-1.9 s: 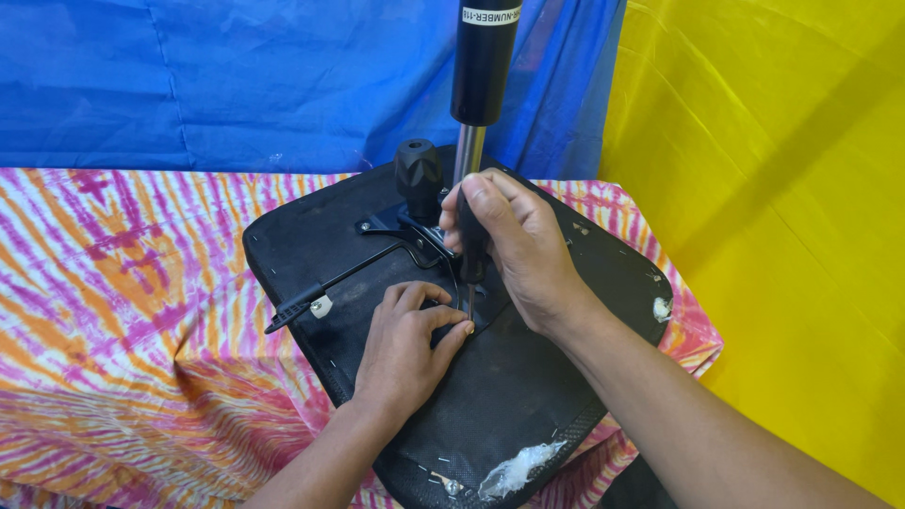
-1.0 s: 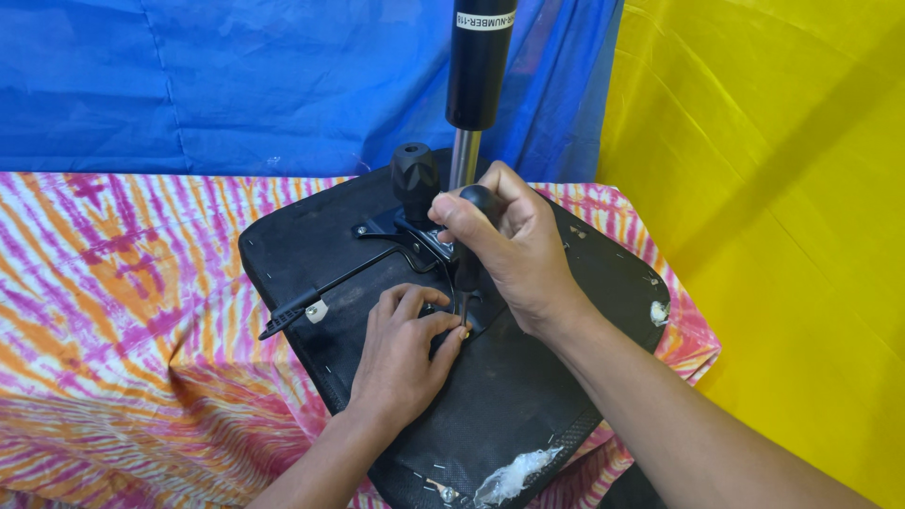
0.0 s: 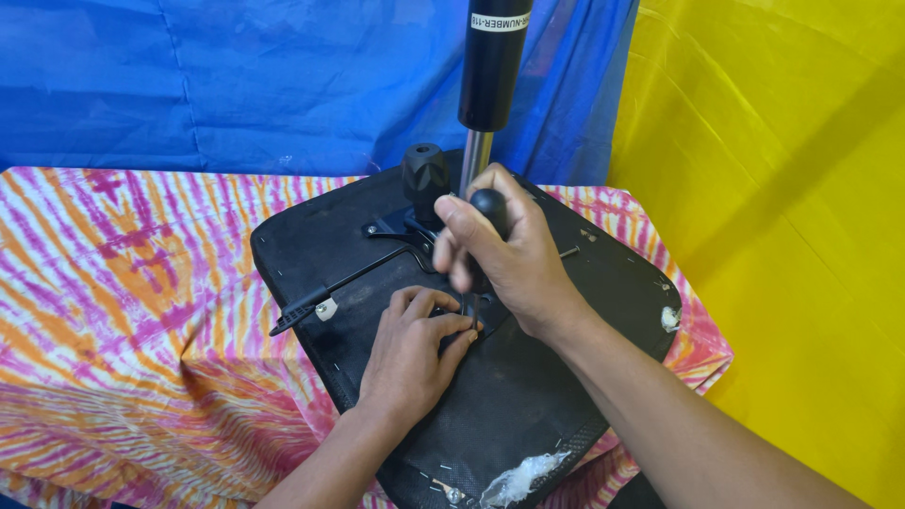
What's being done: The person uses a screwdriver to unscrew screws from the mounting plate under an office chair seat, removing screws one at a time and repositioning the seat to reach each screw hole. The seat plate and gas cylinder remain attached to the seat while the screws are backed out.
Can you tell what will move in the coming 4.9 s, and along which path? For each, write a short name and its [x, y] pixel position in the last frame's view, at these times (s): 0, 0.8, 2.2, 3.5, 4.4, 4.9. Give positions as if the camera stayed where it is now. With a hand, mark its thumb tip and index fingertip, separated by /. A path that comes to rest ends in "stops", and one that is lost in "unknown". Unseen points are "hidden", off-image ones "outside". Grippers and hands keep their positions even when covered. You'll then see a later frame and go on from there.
right hand: [450, 205]/[467, 217] [450, 212]/[467, 215] [490, 184]/[431, 214] [488, 181]/[465, 213] [494, 195]/[444, 229] [479, 184]/[462, 216]

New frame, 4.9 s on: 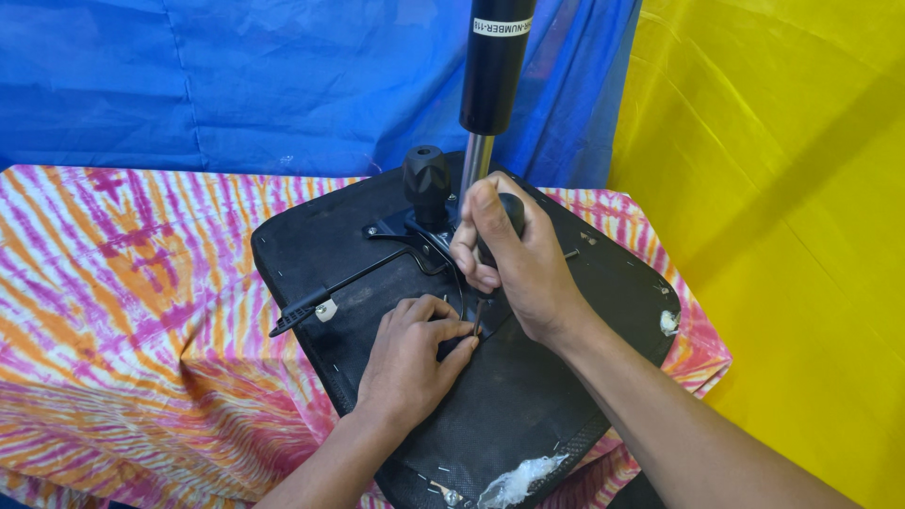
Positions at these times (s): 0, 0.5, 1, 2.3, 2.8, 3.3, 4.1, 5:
right hand: [483, 183]/[465, 216] [475, 206]/[481, 218] [514, 182]/[452, 212] [491, 193]/[457, 223] [467, 210]/[483, 224] [486, 198]/[453, 223] [486, 199]/[447, 222] [500, 200]/[463, 225]

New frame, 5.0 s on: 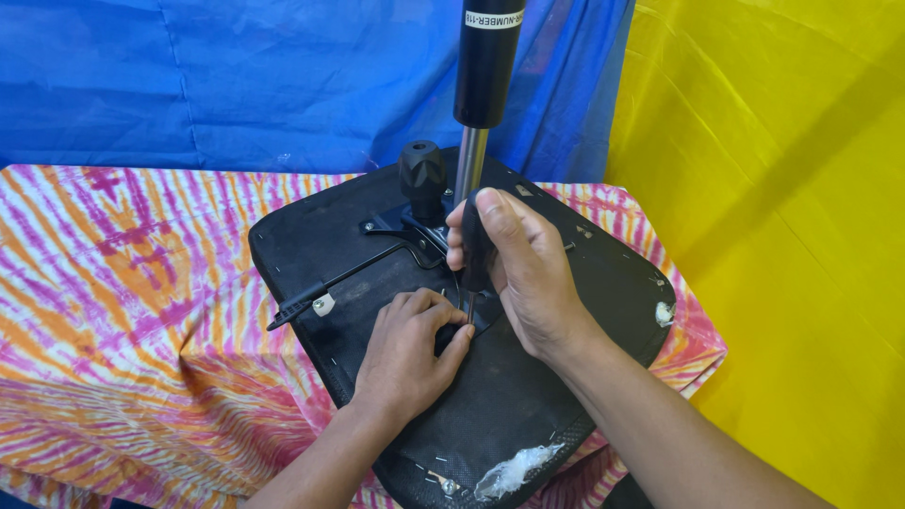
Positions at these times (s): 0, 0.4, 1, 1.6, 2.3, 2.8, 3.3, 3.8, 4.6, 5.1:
black-handled screwdriver: [475, 250] [483, 251] [496, 246] [493, 248] [486, 247] [487, 251] [496, 245] [491, 249] [478, 256] [478, 256]
right hand: [493, 195]/[457, 220] [465, 210]/[471, 220] [521, 175]/[467, 208] [508, 183]/[471, 223] [465, 197]/[466, 223] [494, 197]/[478, 216] [536, 183]/[475, 216] [473, 206]/[472, 208] [453, 223]/[466, 231] [497, 204]/[447, 235]

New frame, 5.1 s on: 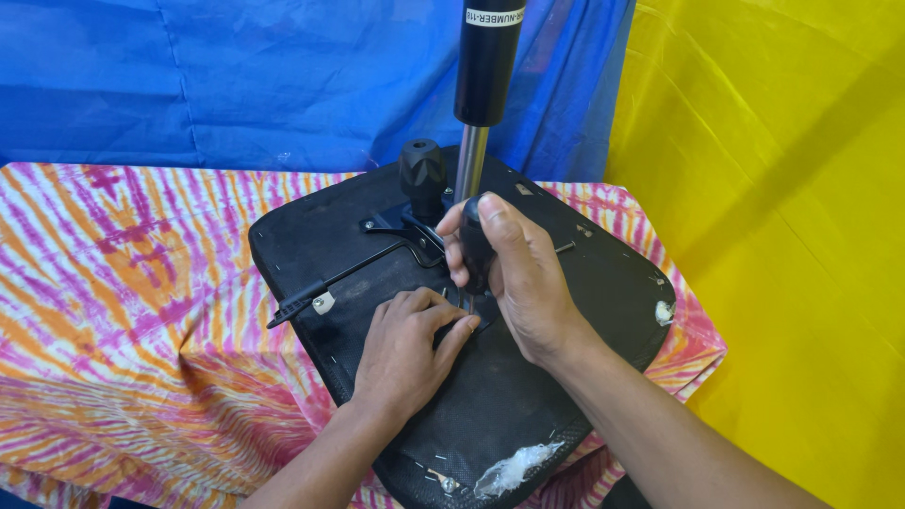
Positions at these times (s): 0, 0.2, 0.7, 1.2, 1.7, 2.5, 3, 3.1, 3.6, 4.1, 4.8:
right hand: [496, 198]/[446, 230] [463, 221]/[444, 237] [478, 200]/[439, 232] [463, 201]/[473, 209] [503, 182]/[449, 217] [503, 191]/[449, 227] [450, 217]/[457, 229] [459, 199]/[451, 221] [473, 195]/[446, 216] [445, 202]/[468, 212] [507, 199]/[470, 224]

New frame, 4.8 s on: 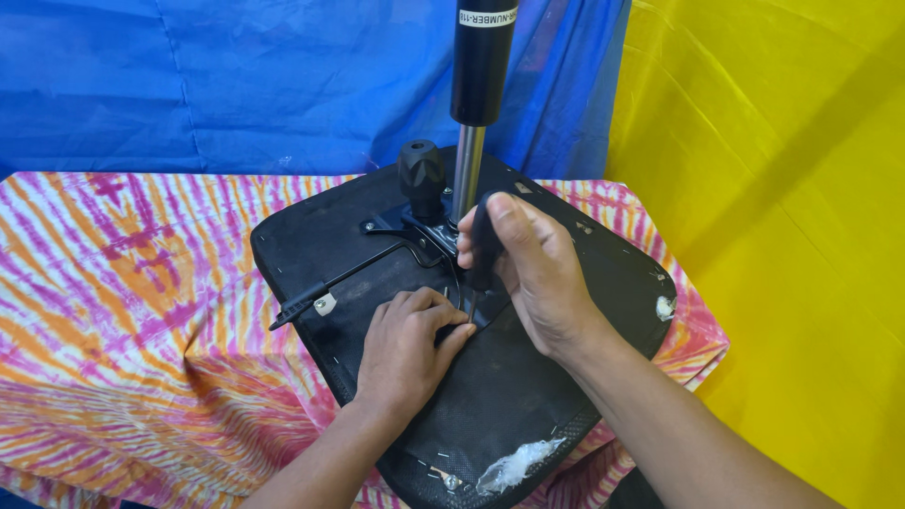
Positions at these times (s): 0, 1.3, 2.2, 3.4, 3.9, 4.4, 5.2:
black-handled screwdriver: [484, 250] [485, 239] [477, 244] [572, 239] [576, 277] [678, 276] [727, 363]
small metal screw: [471, 325] [478, 319] [479, 318] [477, 330] [519, 340] stops
left hand: [470, 330]/[463, 317] [476, 327]/[463, 320] [475, 327]/[463, 322] [464, 327]/[463, 317] [432, 322]/[449, 289] [415, 310]/[400, 294] [318, 353]/[298, 411]
right hand: [505, 200]/[469, 225] [529, 179]/[454, 207] [507, 183]/[450, 226] [585, 149]/[569, 184] [537, 282]/[555, 295] [645, 277]/[670, 280] [650, 292]/[672, 324]

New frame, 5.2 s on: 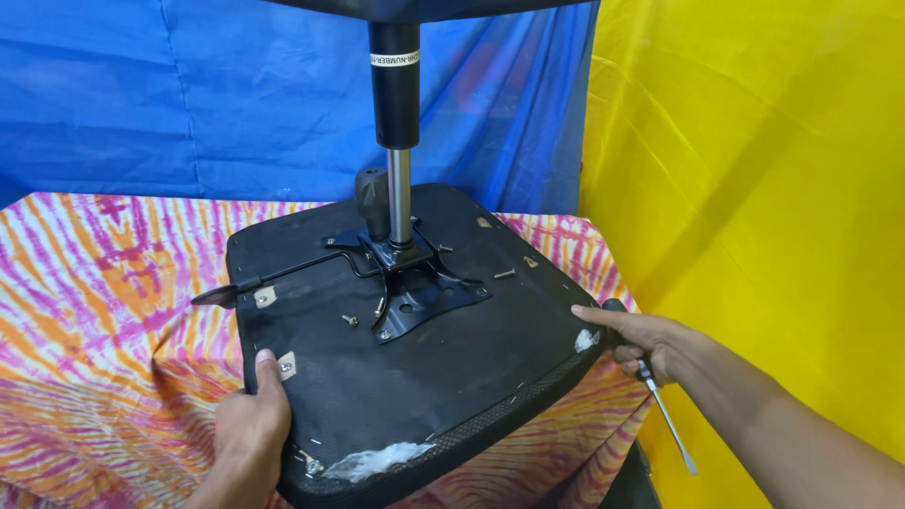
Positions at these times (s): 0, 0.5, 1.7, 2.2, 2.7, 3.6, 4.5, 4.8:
black-handled screwdriver: [646, 376] [630, 406] [526, 328] [518, 323] [497, 309] [491, 264] [482, 227] [466, 227]
black office chair seat with mounting plate and gas cylinder: [403, 322] [390, 315] [376, 309] stops
small metal screw: [349, 321] [349, 321] [434, 291] [456, 302] [446, 310] [449, 303] stops
left hand: [266, 353]/[250, 409] [220, 317]/[205, 361] [431, 300]/[427, 291] [447, 314]/[444, 286] [417, 314]/[435, 290] [450, 317]/[443, 304] [446, 314]/[444, 302] [443, 316]/[442, 303]
right hand: [577, 308]/[598, 339] [546, 349]/[566, 382] [469, 310]/[469, 314] [454, 305]/[460, 310] [445, 310]/[453, 311] [432, 207]/[454, 239] [481, 150]/[478, 197] [492, 162]/[454, 190]

